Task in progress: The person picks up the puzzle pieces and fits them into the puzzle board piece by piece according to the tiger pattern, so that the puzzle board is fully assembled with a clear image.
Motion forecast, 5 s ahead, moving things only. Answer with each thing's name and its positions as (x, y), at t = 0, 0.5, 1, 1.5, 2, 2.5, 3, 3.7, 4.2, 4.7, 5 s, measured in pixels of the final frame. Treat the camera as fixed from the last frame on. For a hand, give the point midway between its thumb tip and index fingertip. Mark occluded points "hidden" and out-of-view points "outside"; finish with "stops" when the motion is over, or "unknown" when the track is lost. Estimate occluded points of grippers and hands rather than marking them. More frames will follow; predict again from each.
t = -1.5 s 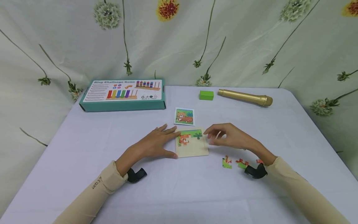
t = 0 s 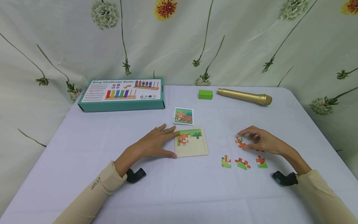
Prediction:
orange tiger face puzzle piece: (241, 142) (241, 143) (241, 142) (241, 142) (242, 140) (242, 140) (242, 139) (236, 139) (226, 134) (213, 136) (207, 137)
right hand: (234, 141) (232, 143) (231, 143) (232, 143) (233, 141) (234, 139) (236, 136) (231, 135) (220, 130) (206, 132) (201, 133)

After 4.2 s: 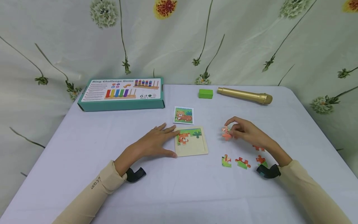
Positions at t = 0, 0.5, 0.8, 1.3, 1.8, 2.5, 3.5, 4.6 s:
orange tiger face puzzle piece: (227, 134) (213, 135) (207, 137) (199, 139) (194, 140) (191, 141) stops
right hand: (220, 130) (206, 132) (201, 132) (193, 135) (187, 136) (184, 136) stops

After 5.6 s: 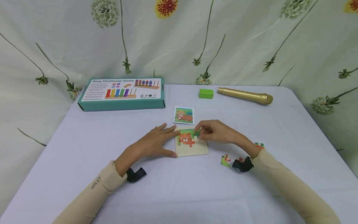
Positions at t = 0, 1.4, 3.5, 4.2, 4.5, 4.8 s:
orange and teal puzzle piece: (260, 146) (260, 146) (261, 144) (258, 143) (254, 139) (250, 135)
right hand: (190, 135) (248, 142) (258, 144) (255, 141) (251, 138) (247, 134)

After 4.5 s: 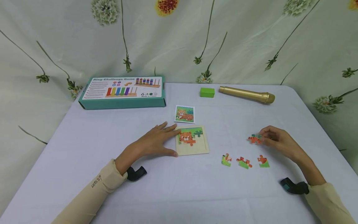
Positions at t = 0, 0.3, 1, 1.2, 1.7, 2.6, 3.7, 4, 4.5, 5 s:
orange and teal puzzle piece: (256, 139) (251, 135) (232, 130) (226, 130) (213, 132) (201, 138) stops
right hand: (252, 137) (248, 133) (229, 128) (224, 128) (211, 129) (198, 134) (196, 135) stops

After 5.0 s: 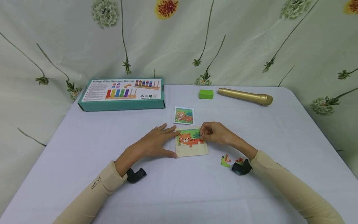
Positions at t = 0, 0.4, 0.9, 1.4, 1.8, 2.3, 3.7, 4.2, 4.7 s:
green corner puzzle piece with tiger paw: (225, 161) (225, 161) (225, 161) (225, 161) (225, 160) (225, 160) (221, 153) (213, 151) (203, 146)
right hand: (194, 137) (200, 137) (215, 143) (220, 155) (218, 160) (217, 161) (213, 151) (206, 147) (196, 143)

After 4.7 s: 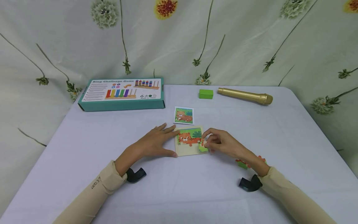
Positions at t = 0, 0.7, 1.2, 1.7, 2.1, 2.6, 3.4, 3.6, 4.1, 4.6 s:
green corner puzzle piece with tiger paw: (203, 146) (188, 146) (183, 147) stops
right hand: (196, 143) (182, 142) (178, 144) stops

